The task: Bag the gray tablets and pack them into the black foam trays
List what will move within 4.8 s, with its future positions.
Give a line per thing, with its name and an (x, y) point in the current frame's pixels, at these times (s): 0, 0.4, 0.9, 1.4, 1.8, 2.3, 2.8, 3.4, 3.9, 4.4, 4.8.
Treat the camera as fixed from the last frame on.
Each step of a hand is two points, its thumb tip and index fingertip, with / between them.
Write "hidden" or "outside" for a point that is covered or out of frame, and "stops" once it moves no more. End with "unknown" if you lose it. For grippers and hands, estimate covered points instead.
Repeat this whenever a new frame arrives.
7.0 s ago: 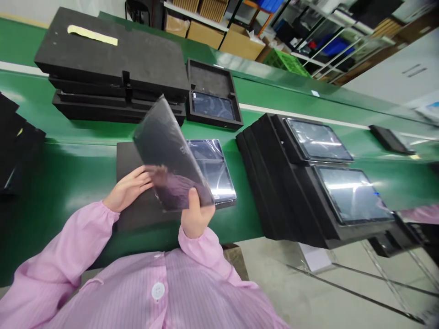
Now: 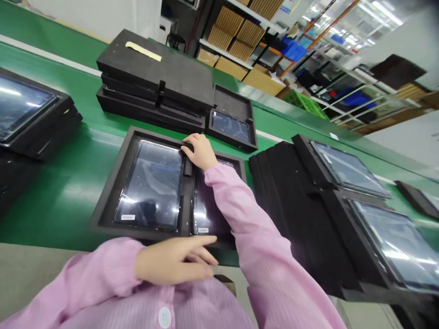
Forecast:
gray tablet with clear film: (213, 201) (213, 201) (213, 201) (213, 201) (213, 201) (213, 201) (213, 201) (228, 192) (180, 200) (156, 189) (152, 182)
black foam tray: (175, 192) (185, 191) stops
left hand: (214, 277)/(216, 240) (122, 208)/(104, 175) (123, 210)/(109, 175) unknown
right hand: (184, 146)/(183, 143) (181, 153)/(183, 152) (158, 160)/(158, 162) (174, 121)/(173, 114) (234, 163)/(231, 163) (229, 173)/(232, 176) (246, 154)/(247, 140) (234, 208)/(233, 198) (197, 202)/(197, 195) (170, 190)/(178, 197) (169, 183)/(185, 194)

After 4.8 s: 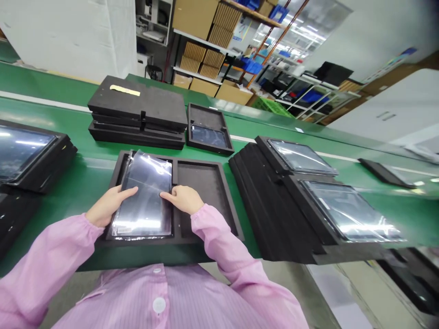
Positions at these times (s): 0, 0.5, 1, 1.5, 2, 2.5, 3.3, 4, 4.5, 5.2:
gray tablet with clear film: (144, 196) (143, 181) (158, 189) (160, 203) (163, 200) (170, 198) (176, 186) (155, 197) (142, 181) (149, 183)
gray tablet with clear film: (128, 174) (146, 163) (168, 182) (169, 201) (174, 197) (184, 195) (193, 180) (163, 196) (153, 181) (166, 179)
yellow sticker strip: (125, 90) (125, 90) (125, 90) (125, 90) (125, 90) (125, 90) (125, 90) (125, 90) (123, 89) (140, 92)
left hand: (142, 189)/(141, 190) (123, 176)/(116, 183) (111, 161)/(132, 150) (163, 139)/(168, 155) (164, 136)/(177, 150) (179, 138)/(186, 151) (183, 129)/(174, 138) (148, 130)/(147, 139) (121, 130)/(128, 143) (129, 125)/(133, 137)
right hand: (160, 194)/(175, 201) (156, 185)/(160, 186) (171, 203)/(169, 187) (173, 241)/(172, 190) (178, 223)/(177, 190) (190, 217)/(187, 188) (199, 208)/(192, 174) (187, 139)/(183, 136) (130, 96)/(132, 92) (144, 99)/(146, 95)

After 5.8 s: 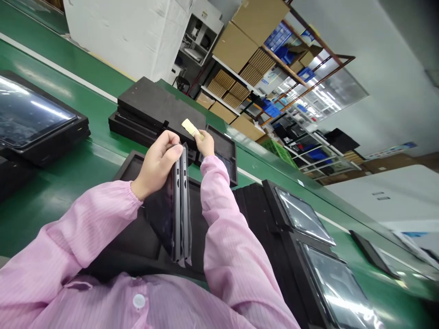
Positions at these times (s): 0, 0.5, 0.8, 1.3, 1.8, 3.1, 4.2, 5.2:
gray tablet with clear film: (169, 207) (177, 201) (177, 203) (180, 205) (172, 210) (163, 207) (166, 208) (176, 217)
gray tablet with clear film: (186, 205) (196, 199) (197, 201) (198, 203) (181, 209) (175, 206) (177, 206) (184, 214)
yellow sticker strip: (191, 129) (188, 130) (187, 130) (187, 131) (190, 137) (207, 127) (199, 134) (197, 135)
left hand: (181, 146)/(175, 149) (189, 146)/(181, 150) (191, 148)/(182, 151) (193, 150)/(184, 152) (177, 142)/(169, 148) (172, 142)/(163, 147) (171, 144)/(162, 147) (184, 150)/(171, 151)
right hand: (195, 135)/(196, 131) (192, 133)/(191, 131) (191, 134)/(190, 133) (191, 135)/(190, 137) (193, 140)/(191, 136) (204, 129)/(197, 130) (196, 143)/(193, 139) (195, 142)/(192, 140)

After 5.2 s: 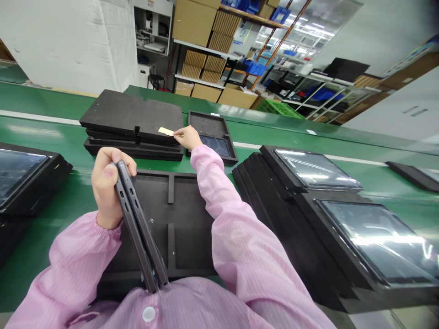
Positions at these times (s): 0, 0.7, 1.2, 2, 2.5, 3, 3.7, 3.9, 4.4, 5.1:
gray tablet with clear film: (136, 232) (135, 230) (137, 233) (140, 226) (141, 223) (146, 221) (145, 223) (144, 224) (148, 222) (135, 211)
gray tablet with clear film: (146, 226) (145, 226) (146, 226) (159, 218) (160, 215) (166, 198) (166, 201) (166, 201) (170, 200) (169, 189)
left hand: (118, 161)/(119, 164) (117, 161)/(118, 164) (120, 161)/(120, 164) (134, 158)/(132, 163) (131, 156)/(130, 162) (144, 158)/(140, 162) (144, 158)/(141, 164) (144, 159)/(141, 165) (149, 162)/(141, 167) (136, 151)/(142, 164)
right hand: (175, 137)/(171, 137) (176, 138)/(173, 138) (175, 137)/(173, 138) (177, 137)/(175, 139) (174, 124)/(172, 126) (161, 236)/(160, 244) (161, 236)/(162, 244) (164, 234)/(162, 245) (169, 236)/(173, 252) (179, 218)/(173, 192)

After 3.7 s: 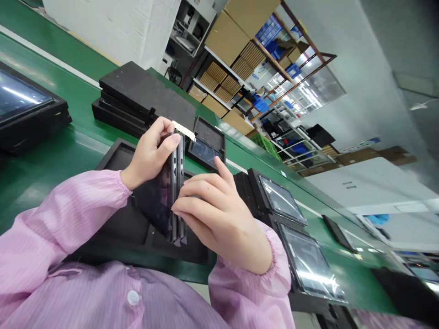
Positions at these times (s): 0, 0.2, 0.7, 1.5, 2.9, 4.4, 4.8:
gray tablet with clear film: (160, 190) (160, 190) (163, 190) (158, 176) (157, 80) (139, 82) (139, 82)
gray tablet with clear film: (182, 178) (182, 179) (186, 179) (190, 169) (144, 168) (159, 205) (165, 215)
left hand: (178, 134)/(170, 138) (179, 135)/(169, 139) (180, 139)/(168, 141) (179, 124)/(170, 139) (110, 109)/(121, 134) (165, 132)/(163, 160) (178, 144)/(175, 170)
right hand: (178, 204)/(175, 211) (180, 203)/(175, 211) (187, 204)/(185, 219) (187, 196)/(191, 173) (160, 74)/(156, 75) (165, 202)/(174, 217) (174, 213)/(182, 230)

